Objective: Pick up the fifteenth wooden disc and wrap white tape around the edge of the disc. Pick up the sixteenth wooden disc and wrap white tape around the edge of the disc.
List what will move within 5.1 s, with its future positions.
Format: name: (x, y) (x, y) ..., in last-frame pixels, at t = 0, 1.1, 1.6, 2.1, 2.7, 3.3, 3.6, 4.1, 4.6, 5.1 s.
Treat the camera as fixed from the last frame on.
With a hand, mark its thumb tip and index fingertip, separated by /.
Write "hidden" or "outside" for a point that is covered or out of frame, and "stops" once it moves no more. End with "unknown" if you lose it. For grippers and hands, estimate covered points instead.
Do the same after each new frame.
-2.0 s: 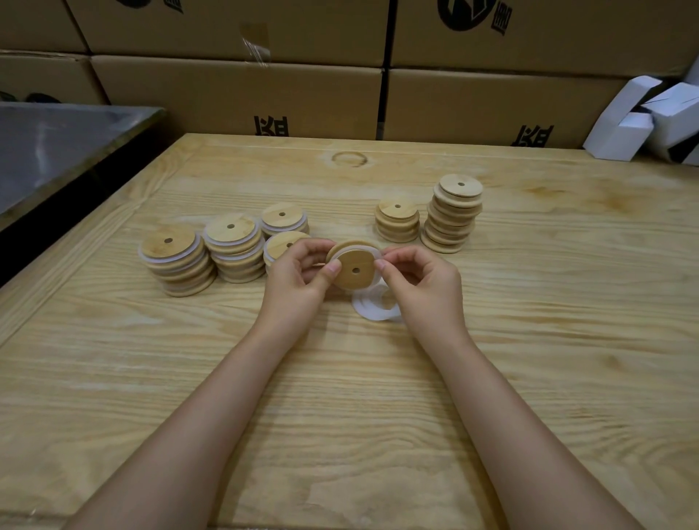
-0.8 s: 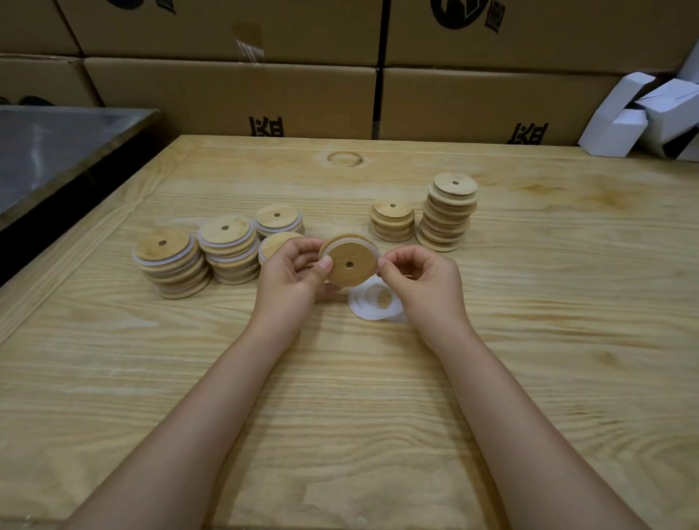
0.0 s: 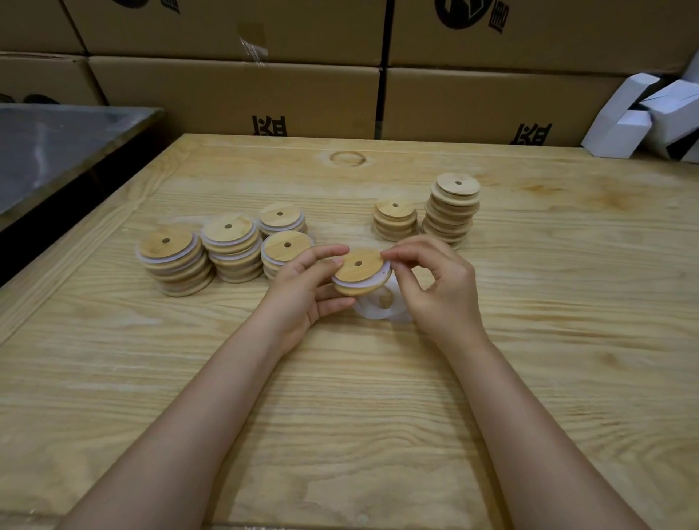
wooden disc with center hole: (359, 270) (349, 274) (354, 275) (365, 269) (363, 249) (325, 243) stops
wooden disc with center hole: (394, 209) (394, 209) (394, 209) (394, 209) (394, 209) (394, 209) (394, 209) (389, 213) (387, 215) (353, 256)
white tape ring: (362, 274) (349, 277) (355, 276) (366, 272) (364, 252) (327, 246) (329, 248) (329, 250) (329, 250) hidden
left hand: (342, 259)/(352, 248) (342, 261)/(356, 262) (341, 262)/(355, 259) (345, 259)/(354, 242) (336, 265)/(336, 281) (356, 292)/(346, 306) (355, 293)/(343, 306) (354, 292)/(343, 310) (351, 288)/(342, 308) (352, 250)/(362, 259)
right hand: (396, 261)/(386, 254) (390, 263)/(378, 263) (399, 262)/(386, 260) (388, 258)/(382, 244) (380, 241)/(382, 227) (331, 243)/(341, 239) (337, 243)/(345, 251) (403, 227)/(393, 209) (418, 244)/(403, 233) (375, 285)/(365, 268)

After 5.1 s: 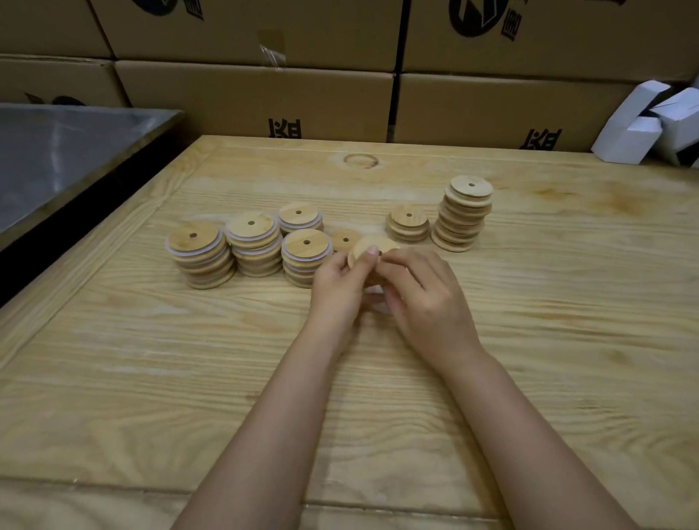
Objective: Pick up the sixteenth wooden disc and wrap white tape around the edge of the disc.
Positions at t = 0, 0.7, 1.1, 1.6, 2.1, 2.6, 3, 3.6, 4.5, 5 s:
wooden disc with center hole: (372, 251) (372, 258) (369, 252) (392, 267) (398, 265) (397, 266) (396, 266) (383, 258) (392, 266) (383, 262)
white tape ring: hidden (406, 290) (390, 289) (398, 272) (398, 269) (398, 273) (397, 272) (383, 264) (391, 268) (382, 266)
left hand: (369, 247)/(379, 256) (370, 252)/(363, 229) (368, 251)/(365, 222) (389, 263)/(390, 247) (384, 255)/(383, 254) (381, 257)/(377, 258) (375, 259)/(375, 257) (356, 252)/(357, 253) (381, 254)/(382, 248) (368, 251)/(368, 246)
right hand: (391, 280)/(382, 264) (427, 276)/(423, 273) (408, 274)/(408, 276) (414, 258)/(415, 258) (414, 257)/(413, 255) (417, 257)/(417, 253) (416, 256)/(418, 252) (409, 254)/(410, 256) stops

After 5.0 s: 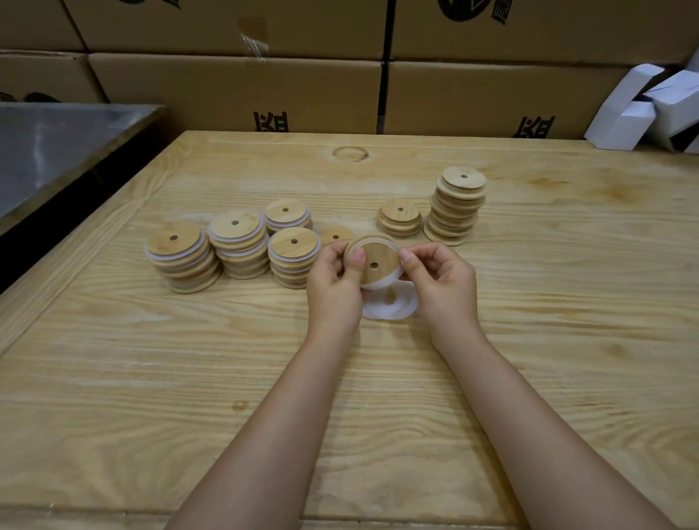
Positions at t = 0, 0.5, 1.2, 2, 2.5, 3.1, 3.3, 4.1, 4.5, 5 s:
wooden disc with center hole: (374, 261) (377, 272) (369, 268) (380, 266) (378, 262) (371, 258) (371, 258) (366, 273) (359, 272) (366, 270)
white tape ring: (374, 264) (377, 274) (370, 271) (381, 267) (378, 263) (370, 259) (371, 258) (366, 276) (360, 275) (367, 273)
left hand: (358, 249)/(358, 244) (384, 253)/(381, 248) (365, 247)/(362, 244) (377, 255)/(370, 240) (373, 256)/(365, 241) (360, 247)/(351, 236) (360, 245)/(351, 236) (359, 252)/(357, 232) (358, 256)/(362, 234) (356, 250)/(360, 228)
right hand: (400, 252)/(403, 255) (396, 256)/(399, 257) (395, 254)/(396, 257) (405, 252)/(407, 255) (406, 251)/(406, 253) (400, 253)/(401, 253) (401, 253)/(402, 255) (401, 259)/(394, 258) (397, 255)/(389, 259) (413, 253)/(401, 238)

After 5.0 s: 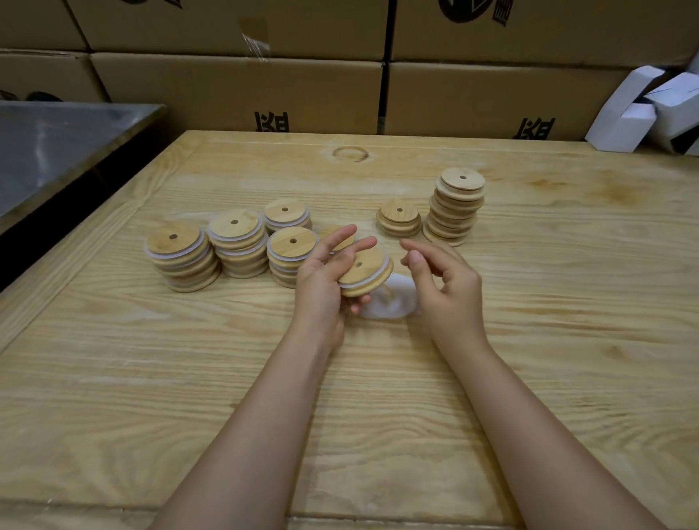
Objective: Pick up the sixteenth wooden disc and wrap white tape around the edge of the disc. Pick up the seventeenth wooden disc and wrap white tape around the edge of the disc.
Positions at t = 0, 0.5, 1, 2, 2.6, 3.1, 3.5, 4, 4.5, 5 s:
wooden disc with center hole: (364, 270) (369, 266) (362, 230) (333, 229) stops
wooden disc with center hole: (400, 212) (400, 212) (400, 212) (385, 216) (390, 218) (357, 250) (354, 244) (352, 250) (382, 260) (383, 262)
white tape ring: (365, 273) (369, 269) (362, 233) (332, 234) (332, 234) hidden hidden hidden hidden hidden
white tape ring: hidden hidden hidden hidden hidden hidden (384, 292) (381, 285) (380, 264) (381, 263)
left hand: (354, 250)/(359, 228) (352, 248)/(358, 225) (336, 263)/(351, 261) (338, 262)/(355, 266) (339, 262)/(357, 262) (354, 247)/(361, 253) (347, 243)/(350, 237) (345, 252)/(344, 219) (366, 248)/(365, 250) (364, 250)/(360, 253)
right hand: (411, 254)/(399, 238) (381, 267)/(386, 241) (380, 223)/(382, 210) (392, 235)/(388, 214) (395, 221)/(401, 208) (369, 282)/(365, 249) (383, 280)/(389, 264) (393, 263)/(392, 261) (394, 248)/(399, 247) (399, 246)/(400, 244)

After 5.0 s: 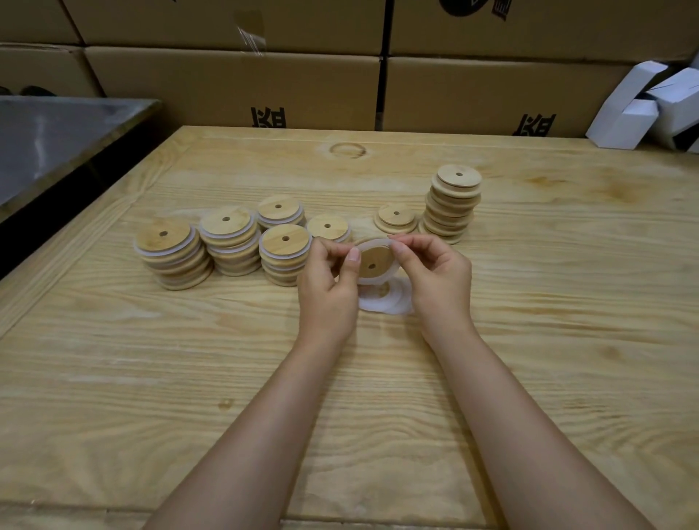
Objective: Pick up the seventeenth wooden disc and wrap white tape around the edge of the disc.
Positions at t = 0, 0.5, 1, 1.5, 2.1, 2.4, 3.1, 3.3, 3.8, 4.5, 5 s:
wooden disc with center hole: (374, 261) (375, 259) (371, 258) (361, 255) (359, 250) (385, 263) (364, 251) (370, 252) (370, 265) (365, 258) (357, 254)
white tape ring: (375, 261) (376, 262) (372, 261) (361, 255) (359, 250) (385, 263) (364, 252) (370, 253) (370, 266) (366, 259) (359, 256)
left hand: (357, 248)/(352, 252) (353, 247)/(350, 252) (345, 249)/(345, 250) (330, 244)/(332, 248) (328, 241)/(330, 239) (372, 253)/(371, 245) (345, 246)/(348, 240) (355, 250)/(355, 242) (366, 258)/(358, 241) (357, 252)/(349, 234) (346, 249)/(339, 233)

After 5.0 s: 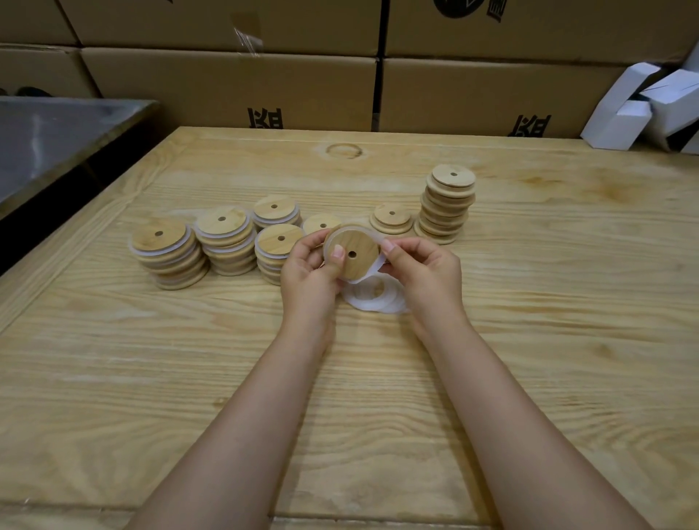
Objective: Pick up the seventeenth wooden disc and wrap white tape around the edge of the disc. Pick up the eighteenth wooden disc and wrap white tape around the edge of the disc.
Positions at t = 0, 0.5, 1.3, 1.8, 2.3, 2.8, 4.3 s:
wooden disc with center hole: (352, 252) (363, 255) (361, 250) (368, 254) (365, 254) (362, 223) (322, 219)
wooden disc with center hole: (391, 217) (391, 217) (391, 217) (391, 217) (391, 217) hidden (379, 235)
white tape ring: (354, 255) (364, 256) (361, 251) (369, 256) (365, 257) (363, 227) (322, 222)
left hand: (342, 248)/(335, 232) (354, 252)/(346, 238) (350, 249)/(340, 237) (354, 247)/(362, 230) (354, 245)/(359, 224) (344, 243)/(357, 236) (340, 254)/(357, 255)
right hand: (380, 243)/(382, 249) (385, 242)/(387, 243) (388, 246)/(385, 252) (398, 239)/(394, 240) (382, 248)/(391, 239) (384, 210)/(384, 210) (367, 232)/(391, 224)

